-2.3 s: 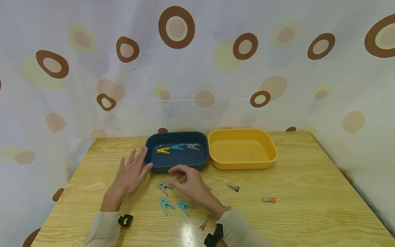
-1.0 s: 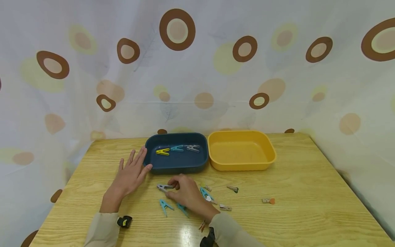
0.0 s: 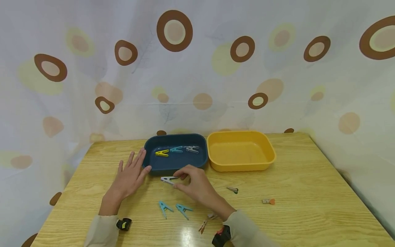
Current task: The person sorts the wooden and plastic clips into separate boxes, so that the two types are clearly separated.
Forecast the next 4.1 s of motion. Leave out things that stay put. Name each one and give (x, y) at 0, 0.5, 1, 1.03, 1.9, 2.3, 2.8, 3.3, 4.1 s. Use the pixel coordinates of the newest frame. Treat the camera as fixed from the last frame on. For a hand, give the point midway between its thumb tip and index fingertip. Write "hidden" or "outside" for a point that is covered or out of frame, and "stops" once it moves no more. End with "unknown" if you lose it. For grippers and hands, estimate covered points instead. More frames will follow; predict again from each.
gray plastic clip: (169, 180) (170, 164) (166, 156) (165, 156) (160, 156) (159, 157) (160, 160) stops
right hand: (179, 179) (181, 164) (177, 155) (176, 155) (170, 155) (169, 155) (168, 155) (169, 155) (173, 159)

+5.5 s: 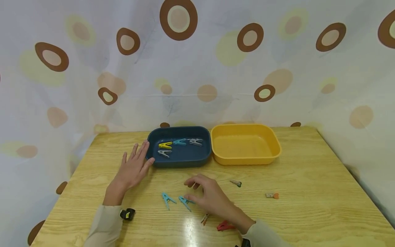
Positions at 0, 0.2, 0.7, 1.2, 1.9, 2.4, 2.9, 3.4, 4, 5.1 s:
light blue plastic clip: (185, 202) (185, 202) (185, 202) (185, 201) (184, 201) (184, 196) (182, 192) (180, 185) (178, 176) (177, 156)
right hand: (190, 188) (190, 192) (190, 201) (191, 203) (191, 201) (191, 196) (190, 192) (188, 186) (186, 178) (185, 158)

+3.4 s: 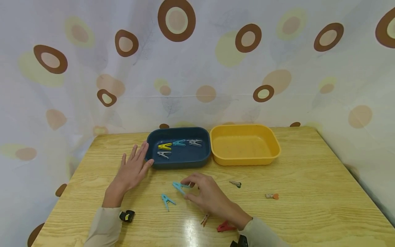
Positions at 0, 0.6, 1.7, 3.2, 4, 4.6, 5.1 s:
light blue plastic clip: (180, 187) (178, 177) (176, 158) (177, 149) stops
right hand: (188, 188) (186, 179) (184, 159) (185, 149) stops

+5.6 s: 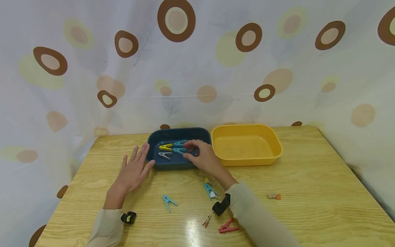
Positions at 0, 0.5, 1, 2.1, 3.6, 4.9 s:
light blue plastic clip: (168, 201) (168, 201) (168, 201) (168, 201) (168, 201) (178, 176)
right hand: (188, 150) (188, 159) (186, 170) (175, 197) (177, 200) (188, 177)

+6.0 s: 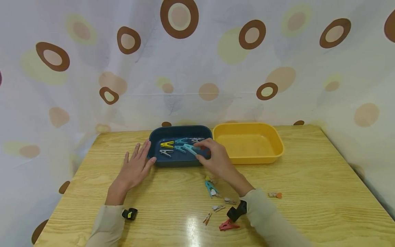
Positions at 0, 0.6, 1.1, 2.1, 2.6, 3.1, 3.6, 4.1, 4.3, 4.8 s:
right hand: (200, 151) (204, 144) (203, 142) (202, 143) (202, 143) (203, 144) (209, 153) (215, 163) (216, 169) (215, 180)

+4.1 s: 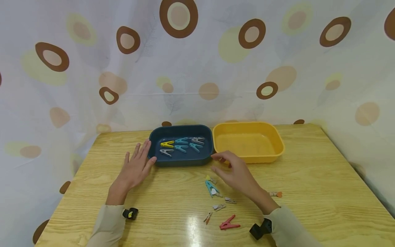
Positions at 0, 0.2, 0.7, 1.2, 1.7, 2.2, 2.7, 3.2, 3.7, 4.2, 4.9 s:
light blue plastic clip: (211, 187) (211, 187) (211, 187) (211, 187) (211, 187) (210, 186) (208, 185) (206, 181) (200, 169) (192, 156) (182, 149)
right hand: (215, 162) (217, 169) (215, 179) (214, 186) (214, 188) (214, 187) (213, 186) (213, 182) (208, 170) (201, 157) (191, 149)

